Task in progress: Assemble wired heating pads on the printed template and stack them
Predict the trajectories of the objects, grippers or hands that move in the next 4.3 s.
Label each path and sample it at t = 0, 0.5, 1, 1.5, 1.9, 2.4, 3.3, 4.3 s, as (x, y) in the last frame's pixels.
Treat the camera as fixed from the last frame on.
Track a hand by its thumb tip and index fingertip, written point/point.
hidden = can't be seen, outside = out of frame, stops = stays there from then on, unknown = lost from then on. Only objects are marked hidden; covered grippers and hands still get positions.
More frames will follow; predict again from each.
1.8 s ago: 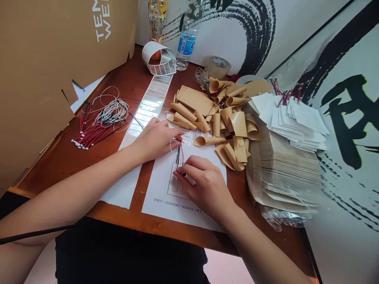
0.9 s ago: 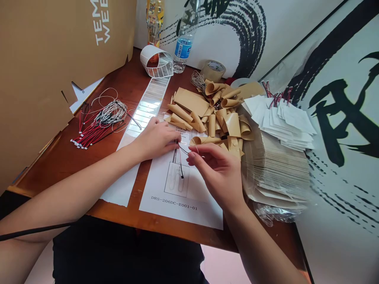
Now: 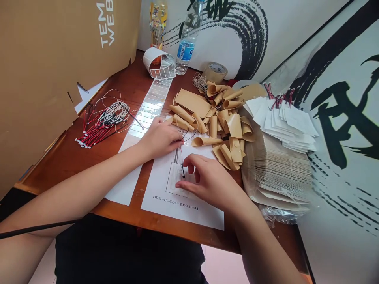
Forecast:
white heating wire with red and black leads: (182, 156) (181, 155) (185, 149) (187, 150) (187, 148) (185, 155) (182, 156) (181, 154)
right hand: (179, 182)/(186, 172) (186, 172)/(186, 173) (195, 155)/(192, 154) (190, 151)/(185, 156) (194, 149)/(196, 155) (215, 139)/(215, 141) (193, 172)/(193, 174) (194, 169)/(176, 167)

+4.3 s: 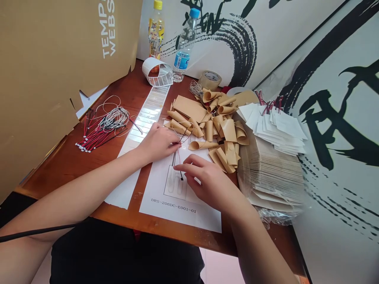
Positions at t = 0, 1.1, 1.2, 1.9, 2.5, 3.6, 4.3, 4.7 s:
left hand: (180, 144)/(173, 149) (179, 143)/(174, 148) (179, 143)/(176, 146) (177, 142)/(186, 116) (177, 142)/(185, 122) (176, 148)/(176, 148) stops
right hand: (191, 172)/(174, 170) (185, 174)/(174, 177) (183, 173)/(173, 176) (181, 169)/(176, 173) (184, 170)/(185, 173) (186, 175)/(186, 182) (187, 165)/(186, 159) (164, 180)/(170, 172)

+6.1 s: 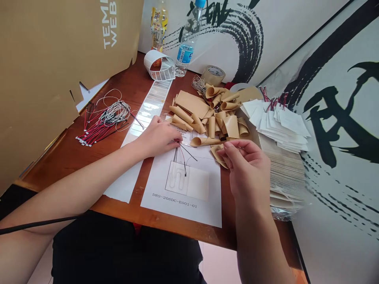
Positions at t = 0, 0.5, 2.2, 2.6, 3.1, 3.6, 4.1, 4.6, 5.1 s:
right hand: (224, 142)/(227, 145) (226, 145)/(231, 145) (207, 149)/(204, 153) (205, 148)/(206, 151) (185, 161)/(183, 162) (186, 158)/(182, 161) (197, 173)/(201, 180) (207, 169)/(217, 171) (210, 169)/(217, 170)

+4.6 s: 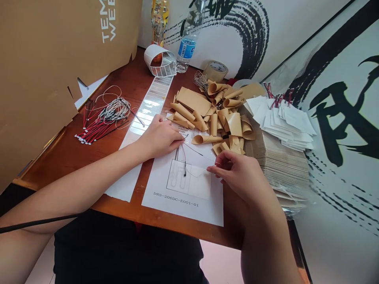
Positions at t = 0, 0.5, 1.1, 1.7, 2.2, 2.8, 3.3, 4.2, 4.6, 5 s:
left hand: (181, 141)/(177, 144) (181, 141)/(177, 144) (181, 141)/(178, 144) (180, 142)/(182, 143) (175, 137)/(187, 125) (177, 140)/(186, 123) (179, 144)/(188, 128) (179, 148)/(180, 140) (179, 156)/(181, 140) (179, 160)/(182, 141)
right hand: (209, 167)/(219, 170) (211, 168)/(219, 169) (214, 164)/(218, 160) (186, 153)/(181, 153) (182, 159)/(178, 164) (177, 163)/(175, 171) (177, 163)/(174, 170) (181, 167)/(175, 174) stops

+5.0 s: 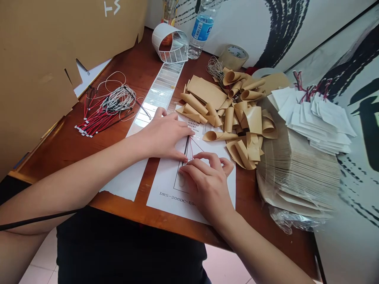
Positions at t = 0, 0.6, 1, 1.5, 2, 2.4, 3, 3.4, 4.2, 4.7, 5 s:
left hand: (188, 157)/(191, 136) (188, 158)/(192, 137) (188, 158)/(191, 137) (188, 159)/(192, 136) (188, 159)/(191, 135) (188, 158)/(192, 135) (189, 158)/(192, 135) (187, 138)/(190, 135) (190, 142)/(189, 137) (190, 153)/(190, 137) (190, 157)/(191, 136)
right hand: (189, 166)/(182, 173) (198, 172)/(185, 172) (199, 176)/(181, 178) (209, 167)/(200, 162) (206, 165)/(203, 169) (206, 156)/(211, 149) (207, 154)/(202, 153) (193, 161)/(192, 167) (195, 170)/(184, 173) (192, 172)/(183, 177) (192, 172)/(182, 177)

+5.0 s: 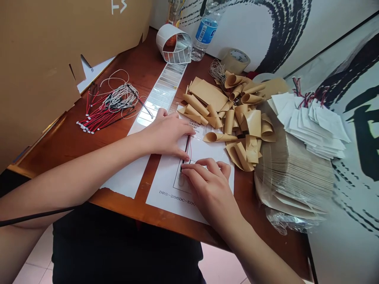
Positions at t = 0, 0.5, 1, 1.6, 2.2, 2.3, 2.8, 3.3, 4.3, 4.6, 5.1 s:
white heating wire with red and black leads: (189, 148) (188, 150) (189, 152) (188, 153) (189, 155) stops
left hand: (190, 157)/(192, 136) (189, 161)/(193, 137) (188, 166)/(192, 138) (188, 167)/(194, 136) (188, 167)/(194, 134) (188, 167)/(195, 134) (189, 167)/(194, 133) (190, 166)/(196, 134) (186, 174)/(196, 138) stops
right hand: (192, 172)/(182, 176) (193, 174)/(185, 176) (189, 177)/(182, 181) (188, 179)/(180, 180) (194, 182)/(191, 190) (194, 183)/(191, 190) (194, 186)/(187, 188) (187, 187)/(179, 188) (190, 190)/(180, 189) (191, 192)/(183, 193) (189, 191)/(180, 194)

